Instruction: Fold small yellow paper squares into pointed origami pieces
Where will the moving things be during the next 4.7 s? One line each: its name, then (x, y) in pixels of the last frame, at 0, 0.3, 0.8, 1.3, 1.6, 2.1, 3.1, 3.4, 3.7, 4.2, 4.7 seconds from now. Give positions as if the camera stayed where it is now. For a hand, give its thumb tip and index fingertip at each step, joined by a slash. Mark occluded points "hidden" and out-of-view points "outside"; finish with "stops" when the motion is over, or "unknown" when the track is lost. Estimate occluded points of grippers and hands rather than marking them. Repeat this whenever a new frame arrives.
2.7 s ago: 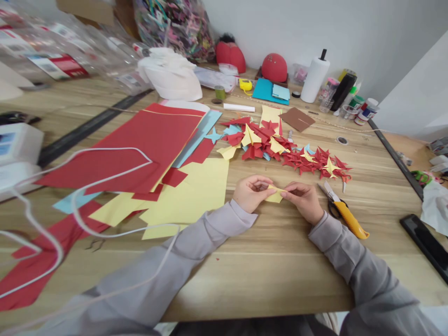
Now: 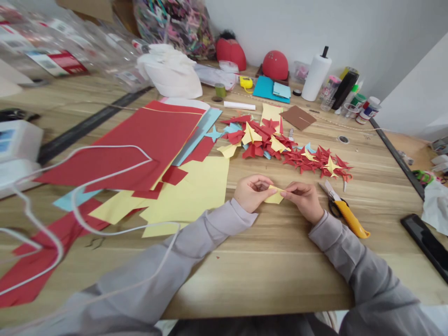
small yellow folded paper square: (275, 195) (275, 196) (276, 199) (277, 197) (277, 197) (279, 193) (281, 187) (281, 193) (281, 204) (281, 209) (286, 200)
left hand: (280, 191)/(273, 185) (280, 191)/(273, 186) (281, 191)/(276, 192) (280, 187)/(278, 189) (281, 189)/(274, 196) (279, 186)/(279, 192) (278, 184)/(276, 192) (280, 189)/(275, 199) (281, 196)/(279, 201) (280, 199)/(277, 208) (277, 196)/(277, 202)
right hand: (282, 196)/(284, 196) (282, 196)/(285, 197) (282, 196)/(285, 197) (284, 194)/(287, 196) (284, 193)/(288, 195) (286, 191)/(291, 193) (288, 188)/(290, 183) (287, 189)/(287, 184) (283, 193)/(283, 195) (280, 195)/(282, 198) (288, 187)/(291, 190)

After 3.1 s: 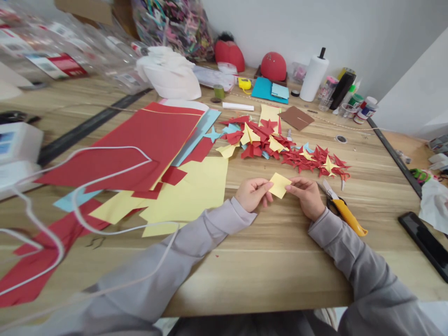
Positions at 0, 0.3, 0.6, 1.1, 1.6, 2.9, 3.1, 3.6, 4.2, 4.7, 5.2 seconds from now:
small yellow folded paper square: (279, 186) (279, 192) (279, 203) (279, 207) (284, 199) (270, 195) (270, 195) (270, 197) (275, 207) (283, 201) (273, 197)
left hand: (276, 183)/(274, 191) (278, 188)/(273, 198) (279, 195)/(278, 200) (278, 198)/(276, 207) (275, 195)/(275, 201) (275, 185)/(273, 187) (274, 184)/(272, 187) (279, 193)/(280, 194) (278, 196)/(277, 200) (274, 193)/(273, 199) (278, 190)/(275, 194)
right hand: (286, 187)/(288, 182) (285, 187)/(285, 183) (281, 192)/(281, 194) (278, 193)/(281, 197) (286, 186)/(289, 189) (282, 194)/(283, 198) (281, 194)/(281, 197) (278, 197)/(280, 200) (279, 194)/(280, 197) (288, 187)/(290, 190) (278, 194)/(281, 193)

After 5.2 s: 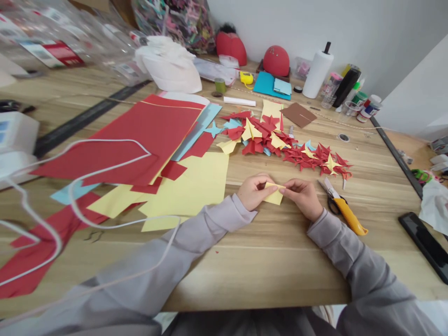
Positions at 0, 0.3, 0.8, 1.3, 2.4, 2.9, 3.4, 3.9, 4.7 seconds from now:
small yellow folded paper square: (274, 194) (275, 195) (275, 196) (273, 200) (276, 200) (275, 201) (271, 194) (271, 194) (278, 203)
left hand: (279, 187)/(276, 191) (280, 189)/(277, 193) (281, 189)/(276, 193) (280, 188)/(276, 195) (279, 188)/(279, 190) (279, 188)/(277, 191) (275, 180)/(271, 182) (275, 180)/(271, 182) (281, 192)/(276, 200)

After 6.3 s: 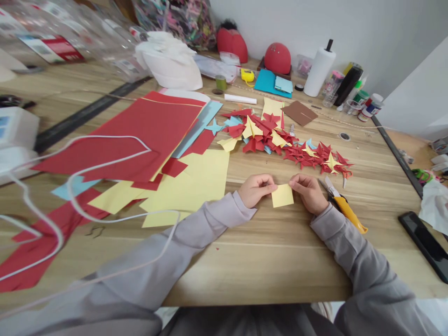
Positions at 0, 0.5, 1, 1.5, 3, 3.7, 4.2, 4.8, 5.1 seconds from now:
small yellow folded paper square: (282, 196) (279, 181) (280, 180) (277, 191) (276, 176) stops
left hand: (280, 186)/(272, 191) (274, 175)/(271, 177) (276, 181)/(275, 169) unknown
right hand: (289, 184)/(291, 188) (290, 179)/(286, 184) (291, 178)/(287, 186) (286, 183)/(285, 192) (290, 188)/(281, 186) (277, 191)/(279, 187) (283, 185)/(287, 180) (282, 183)/(282, 186) (281, 185)/(281, 186)

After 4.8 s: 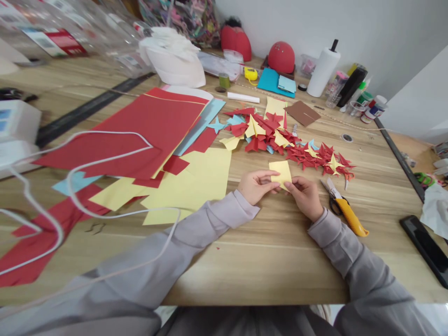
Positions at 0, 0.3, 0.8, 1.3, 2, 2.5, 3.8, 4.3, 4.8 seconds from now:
left hand: (283, 185)/(281, 174) (283, 184)/(280, 175) (282, 186)/(280, 174) (282, 183)/(280, 173) (281, 183)/(280, 174) (280, 183)/(280, 174) (282, 182)/(279, 189) (284, 187)/(281, 192) (283, 187)/(277, 200)

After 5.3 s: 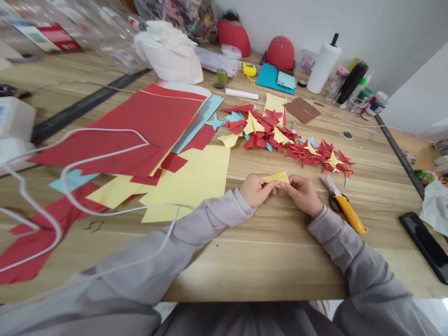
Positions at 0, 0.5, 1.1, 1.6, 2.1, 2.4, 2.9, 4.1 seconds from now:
right hand: (280, 186)/(284, 191) (280, 183)/(293, 190) (280, 185)/(290, 191) (282, 183)/(292, 188) (286, 180)/(288, 185) (281, 187)/(284, 191) (282, 191)/(284, 192) (284, 188)/(292, 190)

